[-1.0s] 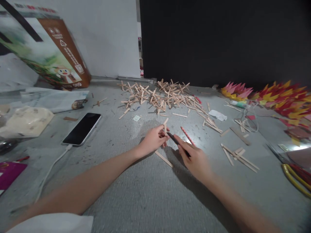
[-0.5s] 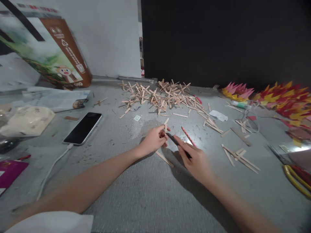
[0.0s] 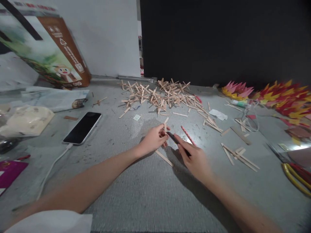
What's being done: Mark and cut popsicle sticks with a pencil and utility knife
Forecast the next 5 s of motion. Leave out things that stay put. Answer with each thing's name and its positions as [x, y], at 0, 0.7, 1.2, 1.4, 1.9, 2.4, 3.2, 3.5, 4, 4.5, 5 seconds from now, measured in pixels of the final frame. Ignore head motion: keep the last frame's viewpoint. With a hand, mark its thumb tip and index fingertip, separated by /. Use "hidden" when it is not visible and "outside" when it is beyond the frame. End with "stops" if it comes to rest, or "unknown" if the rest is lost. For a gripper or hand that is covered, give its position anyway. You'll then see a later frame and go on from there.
yellow and black utility knife: [178, 144] [179, 143] [179, 143] [179, 143] [180, 144] [178, 144] [181, 144] [186, 139] [181, 143] stops
left hand: [168, 136]/[170, 132] [169, 135]/[170, 132] [169, 136]/[169, 132] [169, 136]/[169, 133] [171, 135]/[171, 132] [171, 135]/[169, 122] [167, 139]/[171, 127] [170, 137]/[170, 122] stops
right hand: [180, 147]/[174, 135] [180, 147]/[175, 135] [180, 147]/[175, 135] [180, 147]/[175, 135] [181, 148]/[176, 135] [180, 148]/[175, 135] [181, 146]/[175, 137] [186, 142]/[181, 132] [183, 146]/[177, 134] stops

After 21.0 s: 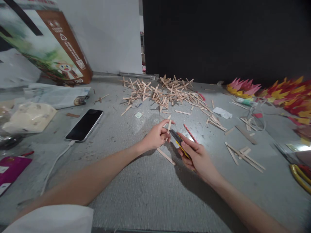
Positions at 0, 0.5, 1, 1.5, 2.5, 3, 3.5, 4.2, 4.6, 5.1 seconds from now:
yellow and black utility knife: [182, 144] [181, 144] [183, 142] [192, 141] [191, 141] [192, 140] [189, 139] [176, 124] stops
wooden popsicle stick: [169, 127] [169, 128] [169, 126] [169, 127] [175, 130] [180, 143] [176, 141] [167, 126] stops
left hand: [170, 136]/[175, 125] [169, 136]/[174, 125] [173, 134]/[172, 126] [173, 129]/[169, 128] [173, 134]/[179, 133] [179, 142]/[178, 147] [178, 142]/[172, 146] [169, 128]/[170, 131] stops
right hand: [181, 143]/[177, 134] [181, 143]/[177, 134] [186, 141]/[180, 138] [187, 140]/[183, 140] [185, 140]/[183, 139] [182, 140]/[183, 143] [181, 140]/[182, 144] [169, 127]/[170, 125] stops

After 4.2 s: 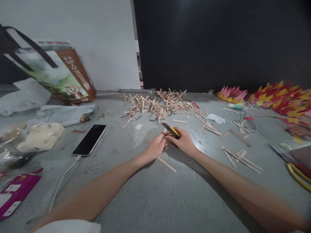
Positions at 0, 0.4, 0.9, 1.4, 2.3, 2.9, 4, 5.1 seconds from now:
left hand: [168, 137]/[170, 139] [167, 137]/[169, 139] [168, 137]/[168, 140] [168, 137]/[168, 139] [167, 138]/[167, 140] [168, 138]/[168, 138] [167, 135]/[165, 137] [164, 130]/[164, 133]

